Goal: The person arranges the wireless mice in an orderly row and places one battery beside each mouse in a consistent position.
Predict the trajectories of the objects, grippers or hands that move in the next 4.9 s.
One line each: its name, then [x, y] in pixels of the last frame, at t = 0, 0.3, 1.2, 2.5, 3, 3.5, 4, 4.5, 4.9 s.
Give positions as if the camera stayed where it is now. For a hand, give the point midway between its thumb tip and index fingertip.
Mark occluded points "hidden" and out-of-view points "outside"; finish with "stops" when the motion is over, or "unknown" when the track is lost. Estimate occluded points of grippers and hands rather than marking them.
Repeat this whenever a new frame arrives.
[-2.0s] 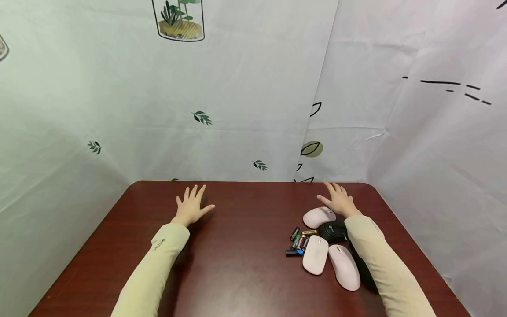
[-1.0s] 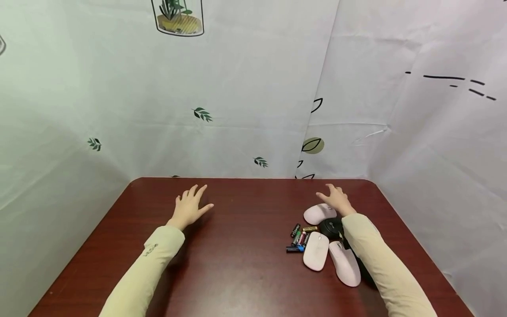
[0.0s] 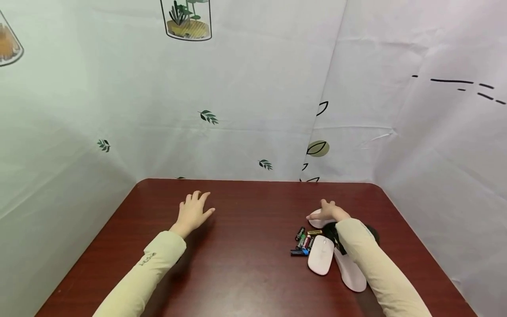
small pale pink mouse: [322, 219] [322, 219] [321, 216] [304, 211] [276, 213] [245, 216] [222, 223] [211, 227] [210, 226]
left hand: [206, 202] [206, 206] [209, 211] [192, 220] [183, 221] [188, 222] [193, 218] stops
right hand: [315, 211] [317, 213] [319, 218] [302, 213] [273, 214] [239, 215] [216, 223] [204, 229] [202, 227]

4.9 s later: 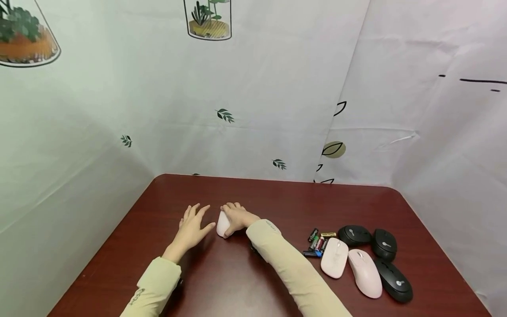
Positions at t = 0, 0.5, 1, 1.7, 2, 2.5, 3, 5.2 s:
left hand: [207, 216] [212, 218] [223, 215] [231, 215] stops
right hand: [217, 224] [215, 223] [224, 216] [235, 207] [237, 210] [253, 210] [283, 205] unknown

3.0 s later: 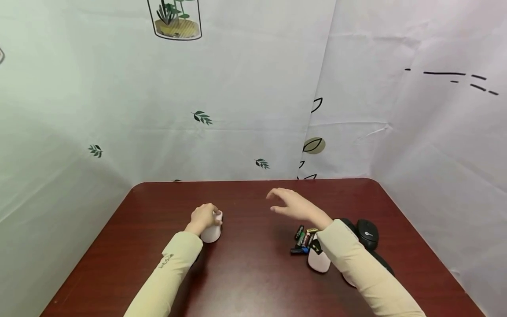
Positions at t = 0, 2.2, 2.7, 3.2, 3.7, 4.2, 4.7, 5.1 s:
small black mouse with white logo: [368, 233] hidden [366, 234] [367, 228] [350, 209] [318, 202] [290, 197] [273, 200]

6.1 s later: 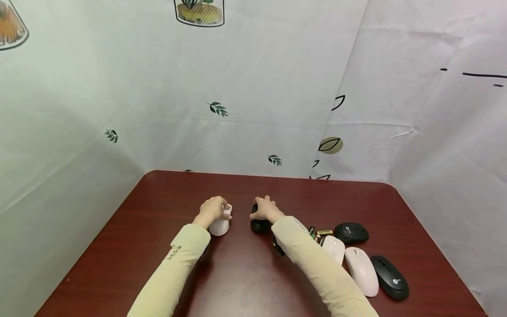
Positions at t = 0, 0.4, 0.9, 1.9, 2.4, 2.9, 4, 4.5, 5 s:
small black mouse with white logo: [351, 232] [351, 232] [351, 232] [351, 232] [351, 232] [351, 232] [353, 233] [353, 232] [348, 220]
left hand: [225, 216] [224, 217] [224, 216] [226, 216] [227, 214] [229, 214] [263, 224] stops
right hand: [248, 212] [245, 213] [244, 213] [315, 215] [340, 214] [350, 219] [348, 228] [346, 229] [342, 219]

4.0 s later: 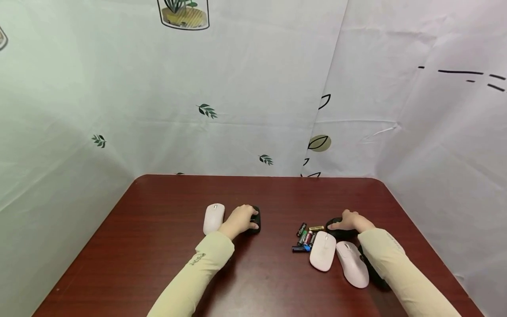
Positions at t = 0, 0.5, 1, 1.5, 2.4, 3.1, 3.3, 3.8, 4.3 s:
small black mouse with white logo: [341, 228] [341, 227] [335, 216] [314, 208] [287, 216] [286, 219] stops
right hand: [338, 224] [336, 225] [332, 215] [308, 209] [280, 217] [279, 222] stops

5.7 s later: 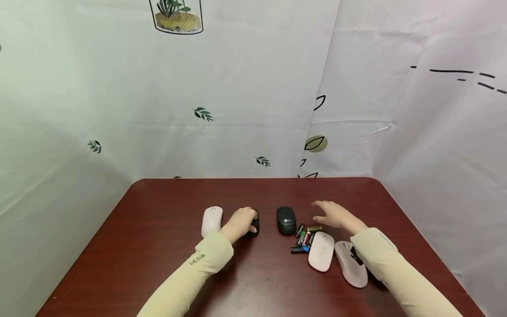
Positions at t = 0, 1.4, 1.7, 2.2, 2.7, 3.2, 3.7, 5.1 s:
long black mouse: [379, 265] [379, 265] [378, 266] [377, 267] [358, 251] [337, 234] [278, 234] [207, 275]
left hand: [253, 229] [231, 226] [210, 220] [208, 224] stops
right hand: [311, 215] [351, 247] unknown

